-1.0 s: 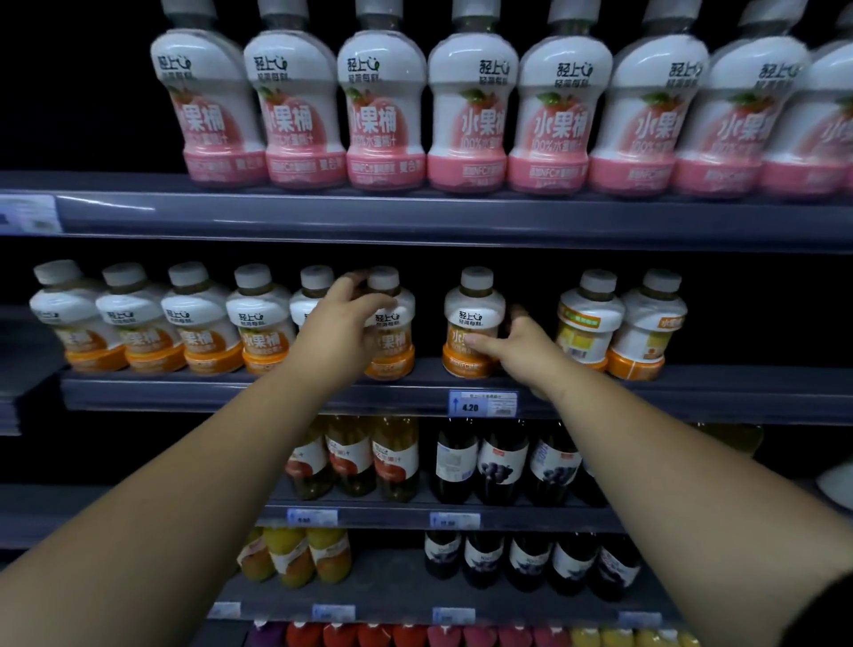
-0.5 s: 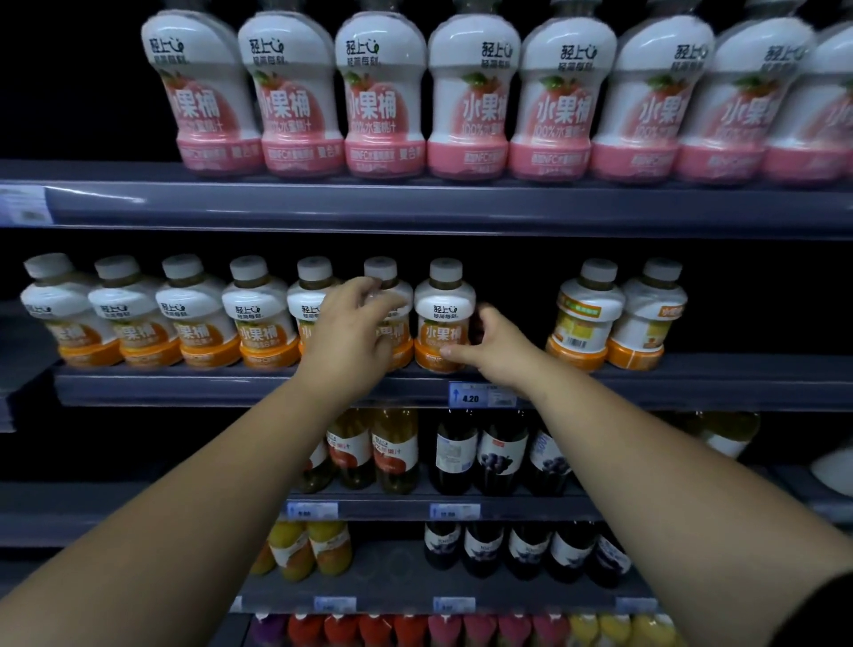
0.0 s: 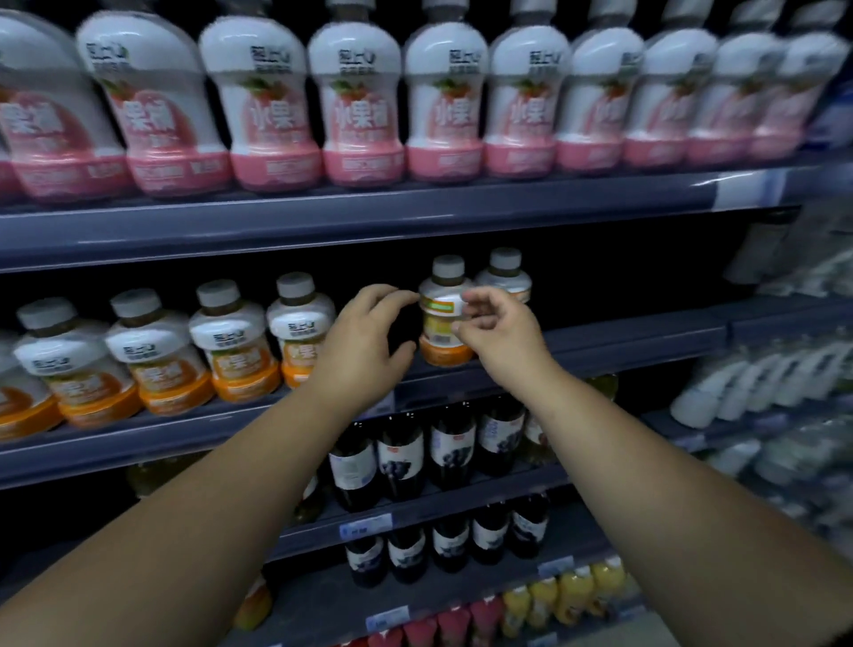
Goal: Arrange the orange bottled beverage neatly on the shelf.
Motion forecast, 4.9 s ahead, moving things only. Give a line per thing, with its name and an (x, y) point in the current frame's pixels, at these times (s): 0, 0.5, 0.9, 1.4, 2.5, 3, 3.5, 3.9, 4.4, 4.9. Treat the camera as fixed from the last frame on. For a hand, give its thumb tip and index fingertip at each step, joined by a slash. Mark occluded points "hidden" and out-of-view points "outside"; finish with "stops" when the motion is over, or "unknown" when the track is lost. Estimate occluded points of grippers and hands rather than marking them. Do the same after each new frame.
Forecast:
white and orange juice bottle: (445, 313) (446, 313) (420, 318) (407, 318) (367, 325) stops
white and orange juice bottle: (504, 296) (499, 303) (481, 307) (482, 306) (482, 306) (482, 306) (477, 307) (441, 314) (425, 316) (426, 317)
left hand: (411, 344)/(410, 293) (465, 337)/(439, 300) (432, 344)/(393, 299) (414, 313)/(389, 284) (266, 353)/(296, 298) (349, 329)/(345, 278) (395, 315)/(369, 289) (390, 316)/(370, 281) (371, 318)/(378, 274) (373, 318)/(377, 274)
right hand: (452, 325)/(461, 299) (490, 335)/(511, 293) (468, 330)/(495, 283) (453, 350)/(463, 314) (359, 373)/(384, 328) (410, 358)/(422, 319) (470, 335)/(507, 278) (429, 351)/(465, 301) (413, 356)/(454, 296) (412, 359)/(439, 319)

